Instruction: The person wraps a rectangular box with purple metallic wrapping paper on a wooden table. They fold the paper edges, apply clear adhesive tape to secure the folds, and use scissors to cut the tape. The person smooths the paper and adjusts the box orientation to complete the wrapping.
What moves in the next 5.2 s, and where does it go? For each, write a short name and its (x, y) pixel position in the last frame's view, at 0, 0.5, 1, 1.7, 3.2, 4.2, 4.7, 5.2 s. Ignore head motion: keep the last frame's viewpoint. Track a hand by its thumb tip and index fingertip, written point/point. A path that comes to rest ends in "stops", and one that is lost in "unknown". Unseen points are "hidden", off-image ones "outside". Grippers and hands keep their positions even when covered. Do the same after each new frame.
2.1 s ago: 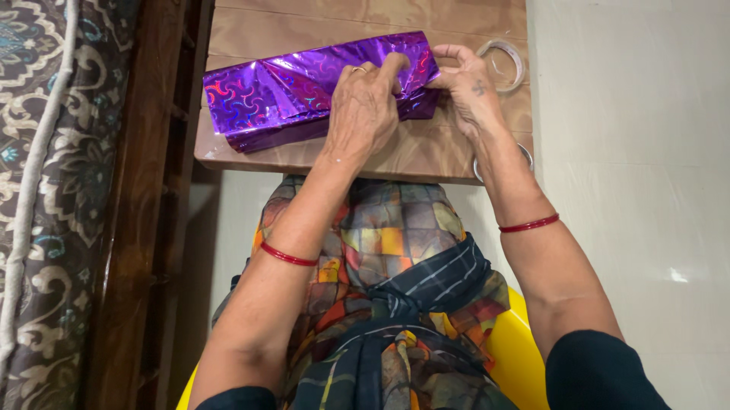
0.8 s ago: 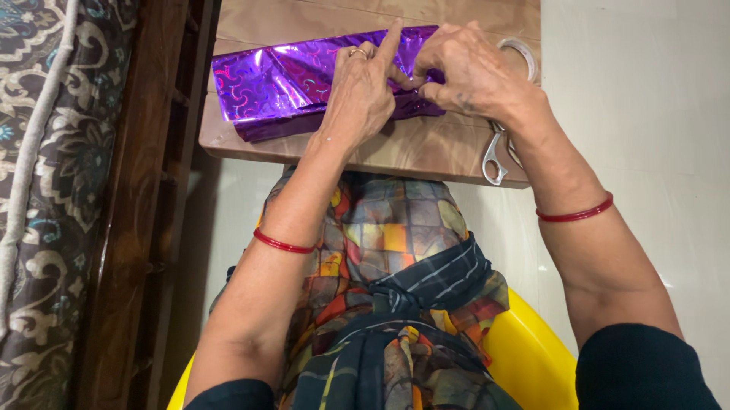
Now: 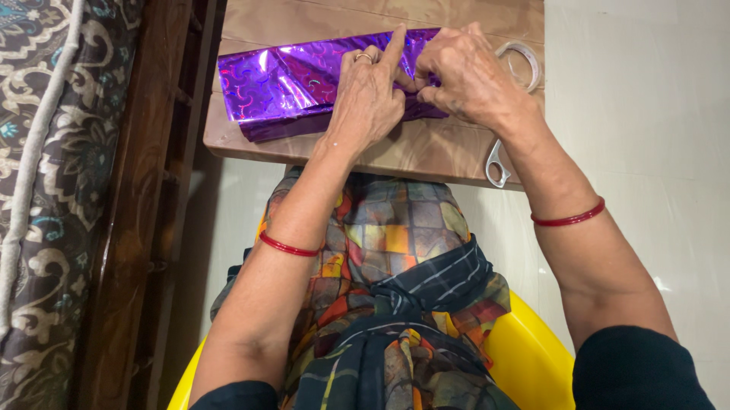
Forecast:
box wrapped in purple metallic paper: (333, 84) (333, 84) (334, 85) (337, 85) (338, 85) (342, 87) (341, 85) (349, 85)
left hand: (392, 94)/(397, 25) (410, 103)/(401, 24) (416, 101)/(409, 22) (416, 96)/(422, 89) (418, 99)/(425, 93) (421, 99)/(424, 98) (350, 68)/(360, 56) (332, 75)/(328, 46)
right hand: (424, 98)/(431, 85) (425, 95)/(427, 80) (439, 84)/(438, 75) (440, 78)/(423, 69) (423, 78)/(413, 62) (425, 74)/(429, 18) (486, 51)/(481, 23) (439, 117)/(410, 66)

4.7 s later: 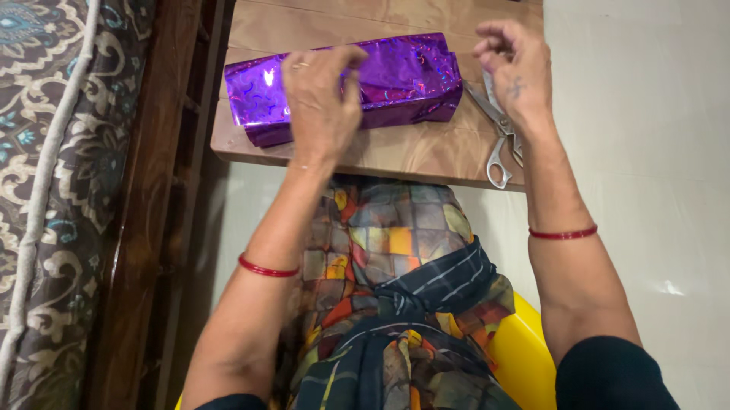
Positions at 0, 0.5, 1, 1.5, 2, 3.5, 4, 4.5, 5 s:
left hand: (353, 72)/(362, 61) (335, 80)/(331, 52) (342, 131)/(322, 83) (324, 138)/(309, 93) (319, 135)/(303, 88) (300, 156)/(297, 147) (266, 107)/(263, 131) (275, 113)/(272, 127) (272, 115)/(273, 129)
right hand: (486, 54)/(481, 27) (440, 119)/(411, 70) (434, 120)/(409, 75) (404, 130)/(371, 80) (406, 129)/(372, 85) (341, 76)/(329, 37) (348, 93)/(336, 35) (351, 101)/(341, 44) (351, 101)/(341, 44)

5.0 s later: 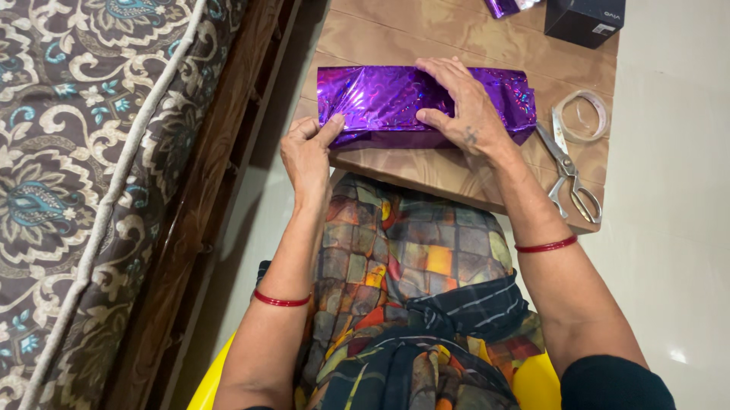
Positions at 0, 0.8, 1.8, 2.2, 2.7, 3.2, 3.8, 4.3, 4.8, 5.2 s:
box wrapped in purple metallic paper: (425, 107) (427, 108) (426, 110) (428, 112) (430, 116) (437, 120) (428, 110) (428, 111) (433, 112) (436, 123)
roll of clear adhesive tape: (582, 116) (582, 116) (582, 116) (582, 116) (582, 116) (582, 116) (582, 116) (580, 123) (593, 120) (663, 89)
left hand: (340, 118)/(337, 132) (331, 119)/(330, 124) (328, 124)/(328, 128) (326, 127)/(321, 127) (321, 128)/(317, 130) (297, 120)/(292, 110) (469, 141)/(471, 121) (512, 174)/(521, 165) (506, 176)/(519, 164) (521, 171)/(531, 159)
right hand: (419, 118)/(421, 65) (419, 119)/(422, 63) (418, 121)/(421, 64) (421, 122)/(427, 61) (506, 63)/(485, 32) (608, 61)/(567, 36) (625, 151)/(624, 142) (588, 160)/(593, 139) (595, 142)/(601, 139) (650, 126)/(654, 124)

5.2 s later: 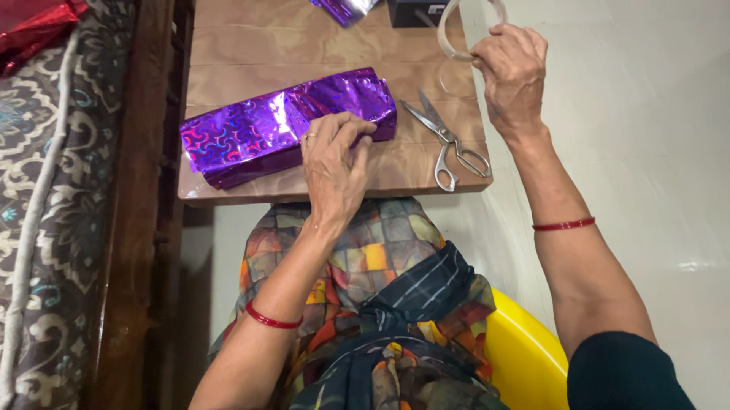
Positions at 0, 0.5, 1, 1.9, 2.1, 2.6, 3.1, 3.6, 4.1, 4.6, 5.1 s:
roll of clear adhesive tape: (471, 26) (441, 4) (424, 36) (434, 57) (436, 61) (466, 35) (440, 36) (420, 69) stops
small whitish scrap of tape: hidden hidden hidden hidden hidden hidden hidden hidden hidden (514, 114) (492, 114)
left hand: (367, 141)/(369, 128) (401, 43)/outside (375, 40)/(372, 31) (370, 61)/(367, 54) (369, 63)/(367, 53) (389, 80)/(383, 72) (413, 78)/(406, 74) (416, 81)/(411, 76) (418, 87)/(412, 81) (431, 96)/(428, 90) (438, 151)/(442, 129)
right hand: (479, 61)/(478, 58) (453, 50)/(454, 38) (440, 73)/(443, 60) (438, 83)/(451, 83) (441, 88)/(455, 87) (470, 73)/(478, 66) (458, 63)/(452, 45) (444, 85)/(451, 68) (487, 71)/(485, 75) (535, 79)/(537, 82) (506, 99)/(499, 92)

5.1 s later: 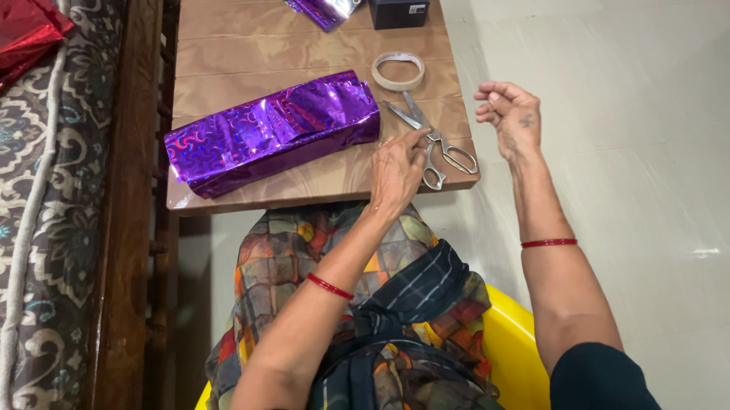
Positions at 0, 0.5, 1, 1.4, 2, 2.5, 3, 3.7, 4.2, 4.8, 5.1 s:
small whitish scrap of tape: (478, 111) (461, 113) hidden hidden hidden hidden hidden hidden (455, 98) (445, 108) (439, 113)
right hand: (491, 95)/(484, 89) (464, 114)/(460, 85) (459, 97)/(458, 87) (453, 90)/(452, 93) (450, 97)/(450, 95) (455, 97)/(457, 82) (449, 100)/(450, 84) (450, 104)/(454, 84) (469, 97)/(472, 74) (463, 99)/(464, 88) (455, 138)/(453, 132)

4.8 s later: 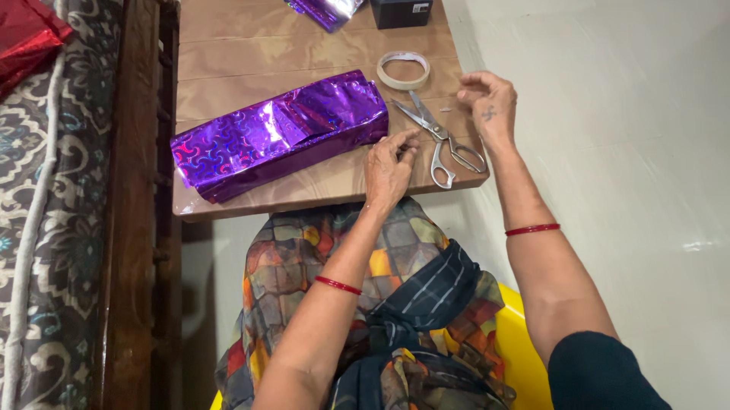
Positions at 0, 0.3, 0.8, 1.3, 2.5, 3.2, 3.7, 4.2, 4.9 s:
silver metal scissors: (440, 133) (440, 133) (447, 141) (468, 167) (445, 158) (453, 162) (446, 167) stops
left hand: (412, 152)/(416, 130) (412, 150)/(414, 129) (407, 141)/(410, 128) (397, 135)/(403, 130) (393, 137)/(400, 135) (395, 142)/(400, 143) stops
right hand: (462, 94)/(463, 82) (456, 132)/(454, 126) (457, 179)/(464, 156) (487, 198)/(479, 168) (476, 182)/(460, 164) (483, 186)/(467, 169) (481, 188)/(462, 172) (471, 195)/(460, 172) (476, 187)/(462, 170)

